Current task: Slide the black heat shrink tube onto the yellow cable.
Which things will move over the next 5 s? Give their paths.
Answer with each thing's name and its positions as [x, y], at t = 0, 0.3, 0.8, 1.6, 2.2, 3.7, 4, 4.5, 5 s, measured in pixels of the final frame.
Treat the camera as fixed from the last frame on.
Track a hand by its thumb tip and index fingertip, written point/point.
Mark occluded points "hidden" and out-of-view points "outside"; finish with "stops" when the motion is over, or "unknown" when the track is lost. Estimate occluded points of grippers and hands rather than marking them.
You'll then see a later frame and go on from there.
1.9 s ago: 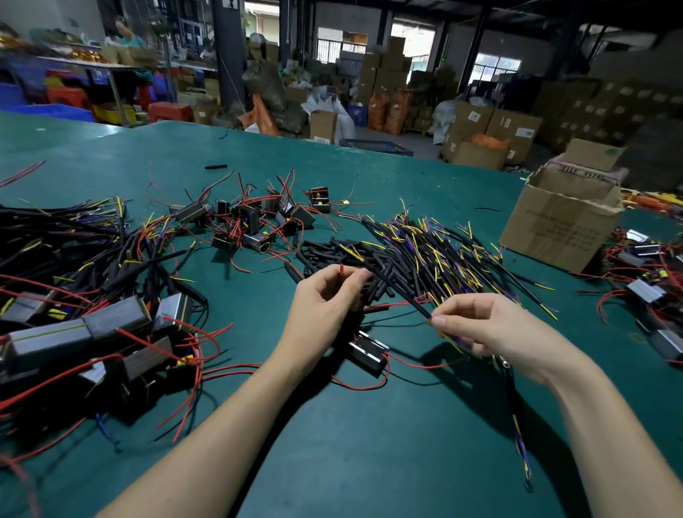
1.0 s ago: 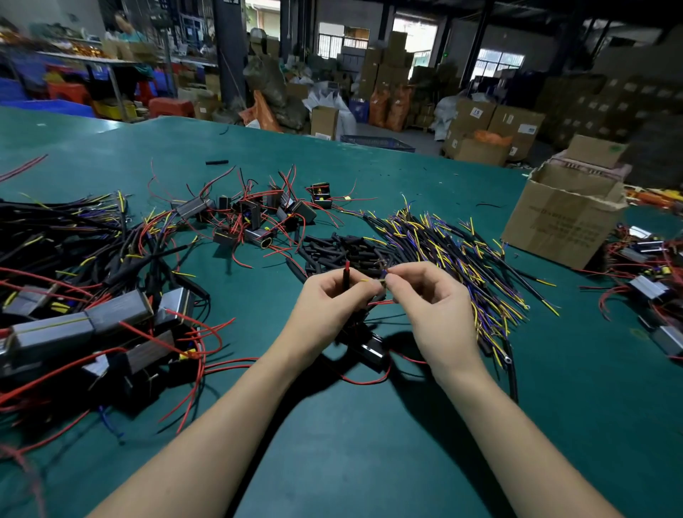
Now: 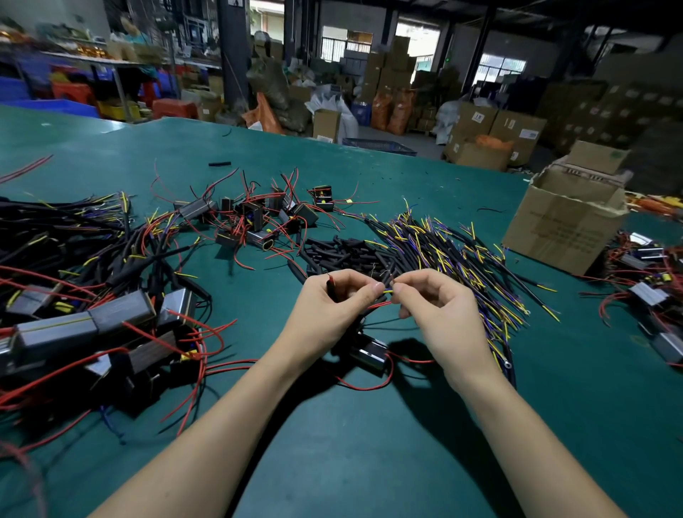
black sleeved cable with yellow and purple wires: [502, 355] [501, 354] [499, 340] [448, 307] [445, 303] [432, 313] stops
left hand: [382, 284]/[383, 293] [381, 285]/[385, 284] [376, 290]/[378, 296] [364, 268]/[380, 255] [388, 290]/[393, 287] [388, 287]/[389, 298] [393, 284]/[390, 286] [393, 293]/[391, 299] [395, 298]/[390, 298]
right hand: [394, 285]/[392, 286] [390, 292]/[386, 295] [403, 305]/[400, 304] [407, 291]/[404, 296] [405, 288]/[401, 291] [403, 288]/[398, 292] [404, 293]/[399, 294] [405, 297]/[408, 302] [402, 297]/[400, 301]

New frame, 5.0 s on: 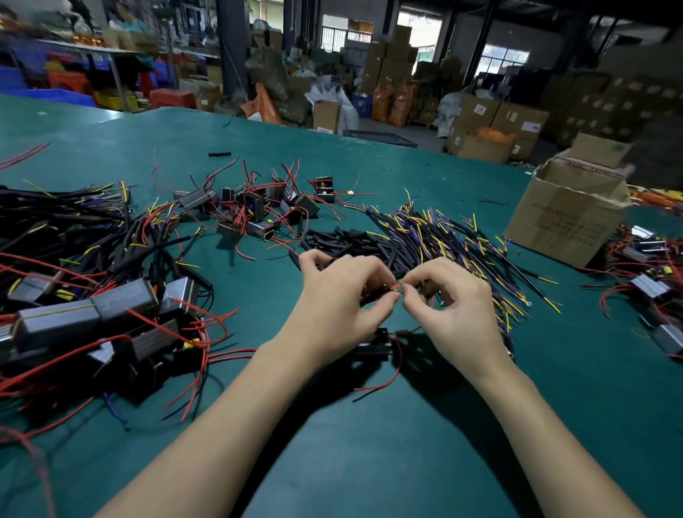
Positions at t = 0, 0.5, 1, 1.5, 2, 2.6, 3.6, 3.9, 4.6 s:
small metal box component with red and black wires: [372, 344] [373, 347] [366, 352] [364, 352] [359, 352] [359, 352] [356, 359] [357, 357] [348, 364]
black sleeved cable with yellow and purple wires: [435, 301] [436, 303] [441, 302] [432, 308] [428, 319] [439, 309] [436, 305] [436, 311] [445, 304]
left hand: [397, 288]/[392, 289] [396, 289]/[390, 294] [392, 275]/[391, 285] [398, 282]/[396, 289] [395, 284]/[395, 292] [395, 282]/[392, 293] [385, 291]/[383, 297] [388, 292]/[381, 298] [391, 293]/[389, 293]
right hand: [404, 288]/[402, 291] [402, 292]/[402, 298] [398, 286]/[395, 290] [398, 289]/[401, 293] [403, 284]/[397, 292] [400, 290]/[399, 295] [396, 292]/[398, 301] [398, 293]/[398, 292] [407, 281]/[400, 258]

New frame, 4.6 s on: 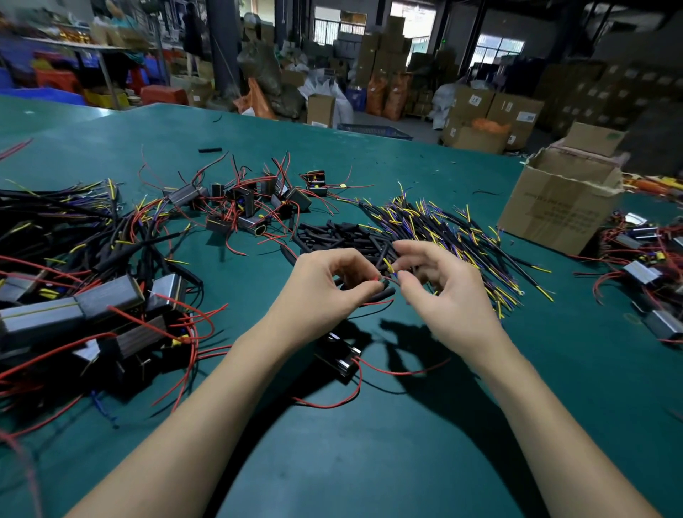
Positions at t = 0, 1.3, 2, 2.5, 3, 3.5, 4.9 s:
small metal box component with red and black wires: [339, 356] [338, 357] [335, 356] [336, 359] [333, 359] [328, 367] [325, 367]
black sleeved cable with yellow and purple wires: [435, 294] [450, 330] [448, 327] [448, 329] [440, 327] [421, 304] [423, 304]
black heat shrink tube: [379, 295] [355, 291] hidden hidden hidden hidden hidden
left hand: [382, 285]/[379, 285] [364, 273]/[375, 269] [385, 304]/[381, 291] [381, 297]/[387, 289] [379, 279]/[381, 292] [381, 283]/[375, 297] [377, 282]/[373, 303]
right hand: [397, 272]/[390, 249] [390, 286]/[393, 285] [397, 280]/[390, 283] [386, 287]/[382, 294] [382, 287]/[378, 292] [378, 296]/[375, 298] [379, 294]/[375, 297]

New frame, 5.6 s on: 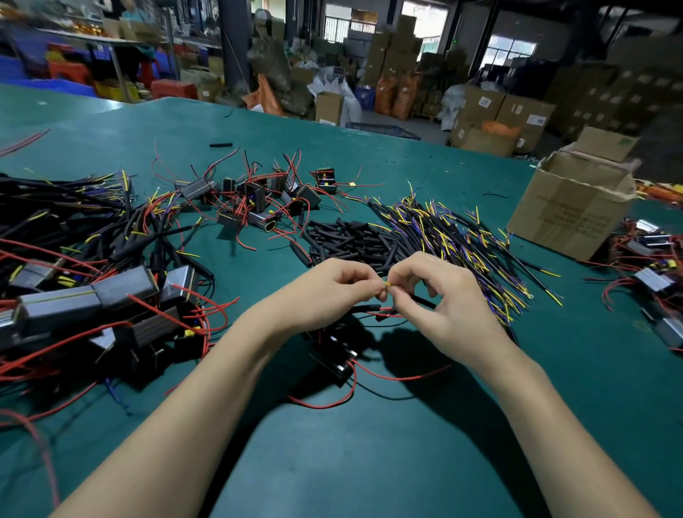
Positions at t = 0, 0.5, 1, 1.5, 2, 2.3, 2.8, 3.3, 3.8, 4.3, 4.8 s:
small metal box component with red and black wires: [334, 357] [335, 354] [343, 373] [345, 371] [342, 368] [335, 358] [327, 364] [328, 360] [329, 359] [332, 356] [336, 354]
black sleeved cable with yellow and purple wires: [429, 304] [438, 302] [431, 299] [438, 297] [432, 309] [427, 315] [443, 327] [448, 330] [452, 331] [446, 304] [439, 299]
black heat shrink tube: hidden hidden [353, 307] [368, 299] hidden hidden hidden hidden hidden hidden hidden
left hand: [388, 281]/[385, 302] [393, 283]/[386, 298] [391, 290]/[385, 298] [391, 274]/[392, 290] [398, 280]/[386, 298] [389, 291]/[383, 305] [395, 281]/[382, 297] [399, 284]/[391, 281] [390, 291]/[386, 292] [392, 284]/[386, 285] [390, 279]/[390, 286]
right hand: [390, 289]/[390, 292] [392, 286]/[391, 288] [389, 282]/[387, 287] [396, 273]/[394, 277] [397, 273]/[394, 276] [389, 279]/[385, 283] [393, 285]/[388, 282] [396, 280]/[393, 278] [398, 279]/[395, 278] [395, 280]/[396, 280] [401, 280]/[401, 282]

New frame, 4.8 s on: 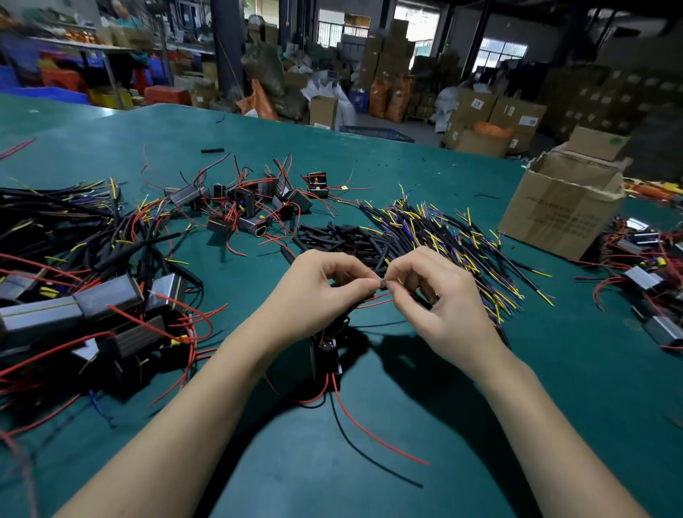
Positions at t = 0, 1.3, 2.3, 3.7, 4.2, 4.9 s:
black heat shrink tube: hidden [356, 296] hidden [359, 304] [367, 300] [386, 283]
left hand: [379, 283]/[379, 289] [371, 273]/[375, 280] [375, 286]/[376, 282] [375, 289]/[360, 289] [372, 288]/[368, 291] [385, 284]/[384, 286]

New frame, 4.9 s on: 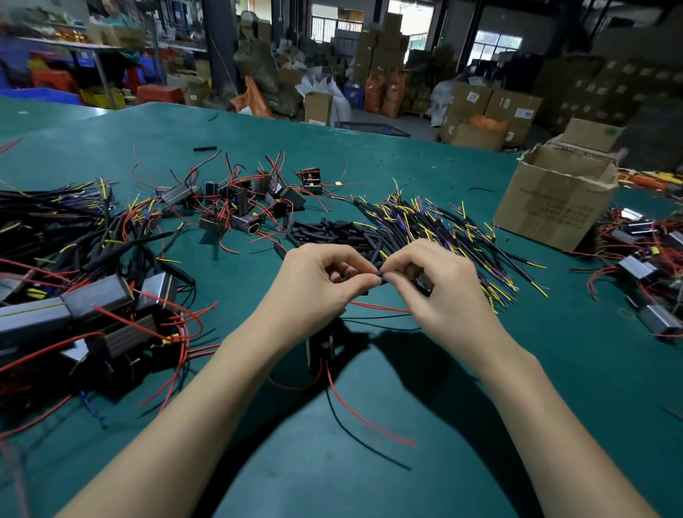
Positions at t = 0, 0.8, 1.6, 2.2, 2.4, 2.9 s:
small metal box component with red and black wires: [320, 349] [319, 351] [319, 350] [318, 362] [317, 360] [304, 364]
black sleeved cable with yellow and purple wires: [426, 286] [455, 325] [489, 343] [489, 345] [489, 346] [436, 294]
black heat shrink tube: [379, 278] [370, 287] [382, 282] [380, 292] [380, 295] [370, 306]
left hand: [378, 279]/[377, 281] [390, 292]/[390, 283] [361, 255]/[366, 264] [371, 291]/[371, 292] [373, 294]/[373, 295] [380, 292]/[377, 303]
right hand: [386, 273]/[383, 271] [393, 280]/[404, 263] [409, 277]/[408, 285] [409, 277]/[410, 286] [406, 281]/[409, 290] [393, 290]/[395, 299]

